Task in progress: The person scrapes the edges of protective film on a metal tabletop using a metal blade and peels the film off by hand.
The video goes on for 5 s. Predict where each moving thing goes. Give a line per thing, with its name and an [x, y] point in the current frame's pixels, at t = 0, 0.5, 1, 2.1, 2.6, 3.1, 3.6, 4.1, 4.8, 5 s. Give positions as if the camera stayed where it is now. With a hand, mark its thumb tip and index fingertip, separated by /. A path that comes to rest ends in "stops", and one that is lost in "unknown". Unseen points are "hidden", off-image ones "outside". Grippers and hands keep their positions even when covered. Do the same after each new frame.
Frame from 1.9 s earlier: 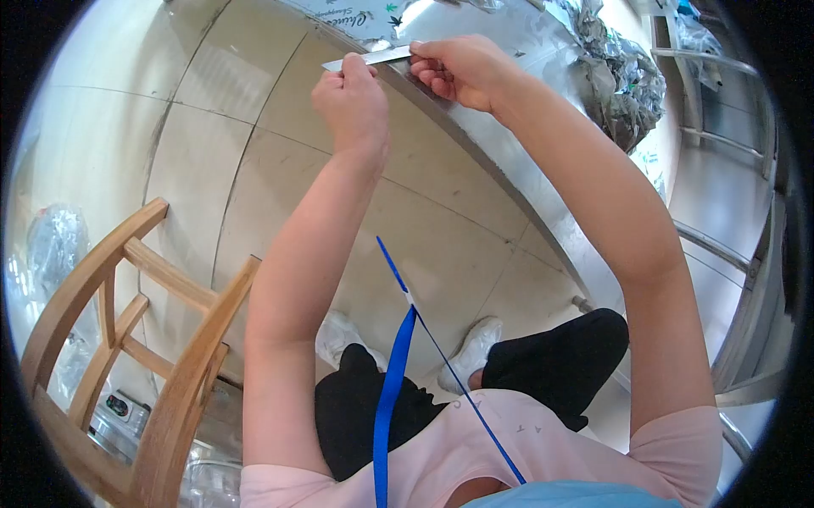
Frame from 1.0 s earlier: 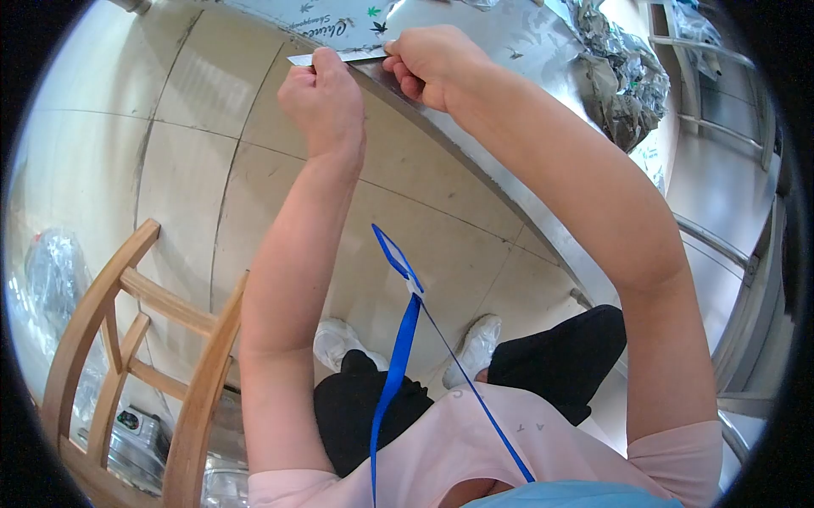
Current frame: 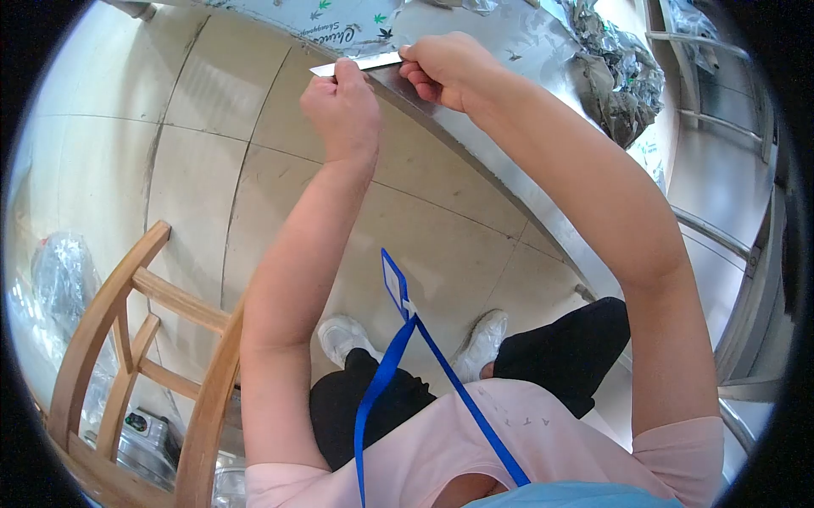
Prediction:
flat metal blade: [365, 62] [363, 60] [361, 48] [252, 11] [249, 71] [212, 100] [224, 95] [227, 91] [342, 101] [354, 92]
left hand: [347, 58]/[361, 81] [341, 55]/[365, 79] [340, 53]/[366, 76] [211, 19]/[228, 31] [220, 66]/[227, 67] [188, 120]/[196, 115] [200, 113]/[207, 110] [203, 109]/[209, 109] [321, 85]/[327, 88] [335, 77]/[344, 81]
right hand: [399, 47]/[399, 60] [395, 47]/[395, 56] [396, 18]/[395, 42] [366, 45]/[344, 32] outside [294, 61]/[291, 54] outside [314, 51]/[306, 45] [365, 120]/[363, 135] [369, 108]/[362, 124]

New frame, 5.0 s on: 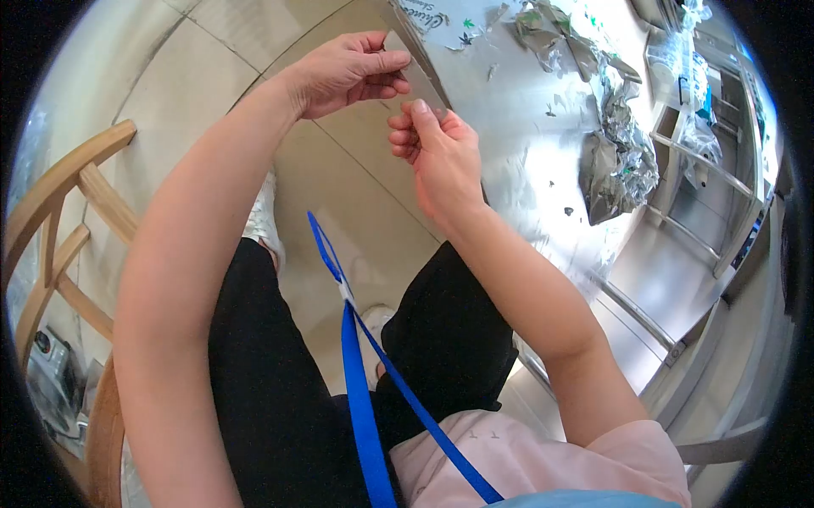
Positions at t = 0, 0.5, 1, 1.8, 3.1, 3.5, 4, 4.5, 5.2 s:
flat metal blade: [415, 76] [419, 78] [421, 71] [412, 48] [447, 58] [448, 51] [454, 42] [444, 53] [437, 52]
left hand: [406, 54]/[408, 61] [401, 62]/[408, 63] [409, 56]/[413, 59] [394, 31]/[399, 36] [437, 54]/[443, 71] [438, 45]/[444, 66] [437, 42]/[450, 61] [432, 47]/[438, 61] [421, 42]/[434, 59]
right hand: [423, 99]/[405, 109] [428, 105]/[409, 118] [433, 100]/[412, 115] [428, 71]/[402, 88] [483, 61]/[473, 67] [480, 47]/[470, 56] [479, 40]/[472, 50] [476, 56]/[467, 59] [468, 53]/[462, 56]

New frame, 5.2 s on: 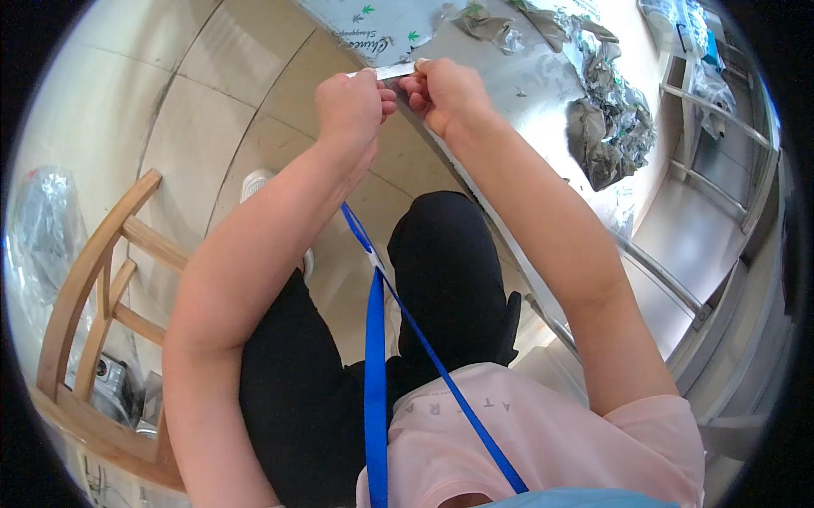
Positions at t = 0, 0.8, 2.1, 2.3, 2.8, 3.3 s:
flat metal blade: [388, 72] [386, 72] [375, 65] [374, 66] [380, 66] [473, 108]
left hand: [370, 69]/[384, 82] [372, 60]/[377, 72] [355, 52]/[361, 70] [357, 49]/[363, 67] [363, 60]/[369, 81] [384, 63]/[387, 48]
right hand: [419, 63]/[413, 68] [419, 64]/[411, 70] [412, 63]/[403, 64] [410, 63]/[402, 65] [419, 60]/[410, 67] [509, 89]/[519, 100]

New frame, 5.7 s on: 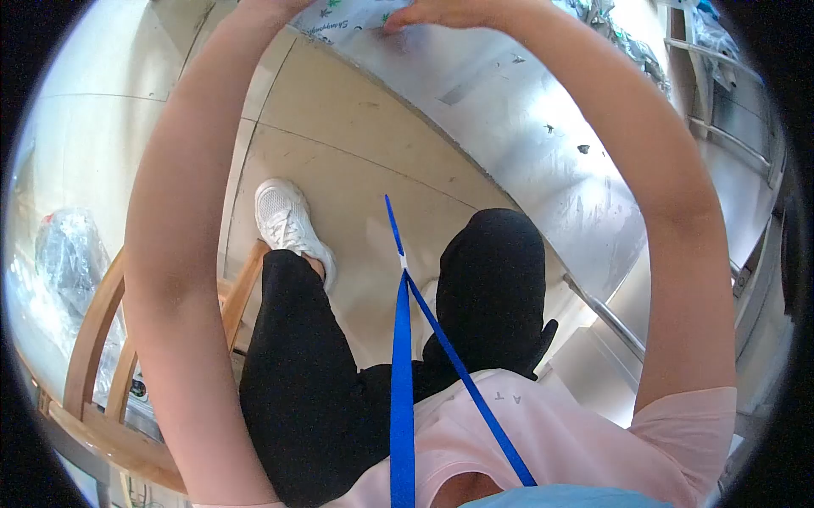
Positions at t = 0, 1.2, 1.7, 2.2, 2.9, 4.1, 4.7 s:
piece of leaf-printed protective film: [356, 15] hidden outside outside outside outside hidden

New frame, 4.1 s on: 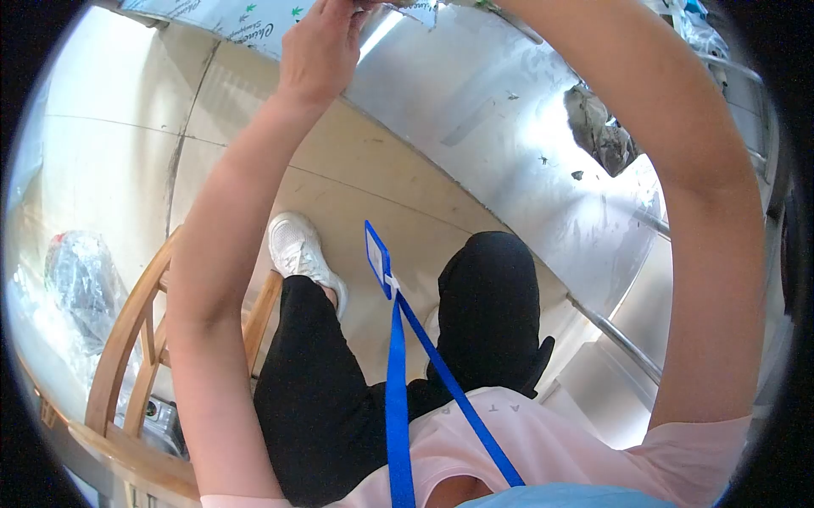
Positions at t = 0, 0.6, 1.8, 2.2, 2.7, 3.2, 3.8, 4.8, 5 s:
piece of leaf-printed protective film: [362, 5] hidden [318, 38] [308, 80] [330, 89] [535, 47] [596, 66] hidden hidden

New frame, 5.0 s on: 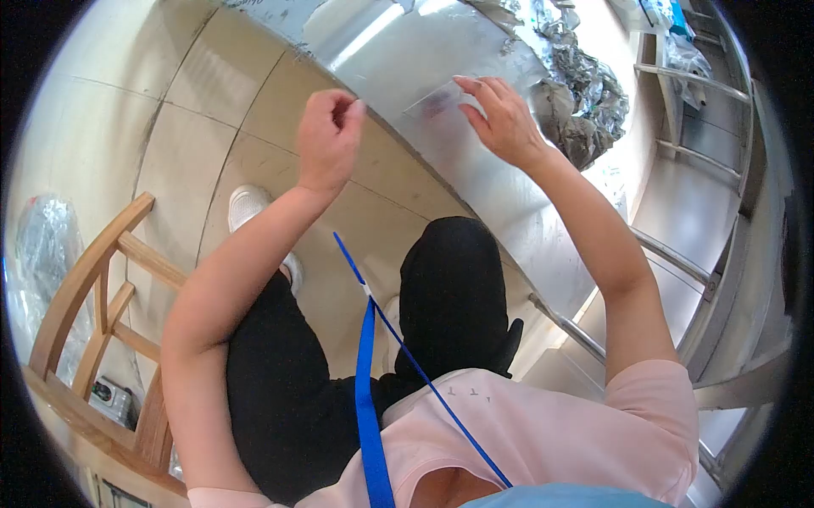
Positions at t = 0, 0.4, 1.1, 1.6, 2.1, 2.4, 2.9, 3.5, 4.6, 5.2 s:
flat metal blade: [432, 99] [436, 101] [321, 64] [317, 68] [319, 68] [318, 65] [321, 66] [315, 65] [297, 56] [291, 45]
left hand: [364, 108]/[354, 97] [431, 57]/[437, 50] [259, 69]/[272, 73] [303, 82]/[315, 93] [300, 80]/[313, 95] [298, 76]/[313, 90] [296, 78]/[306, 90] [293, 64]/[305, 74] [277, 53]/[288, 65] [271, 44]/[280, 56]
right hand: [466, 105]/[457, 83] [451, 114]/[453, 92] [333, 79]/[346, 44] [407, 5]/[412, 2] [427, 12]/[431, 2] outside [355, 45]/[367, 56] [347, 49]/[348, 55] [334, 40]/[326, 44] [332, 32]/[321, 36]

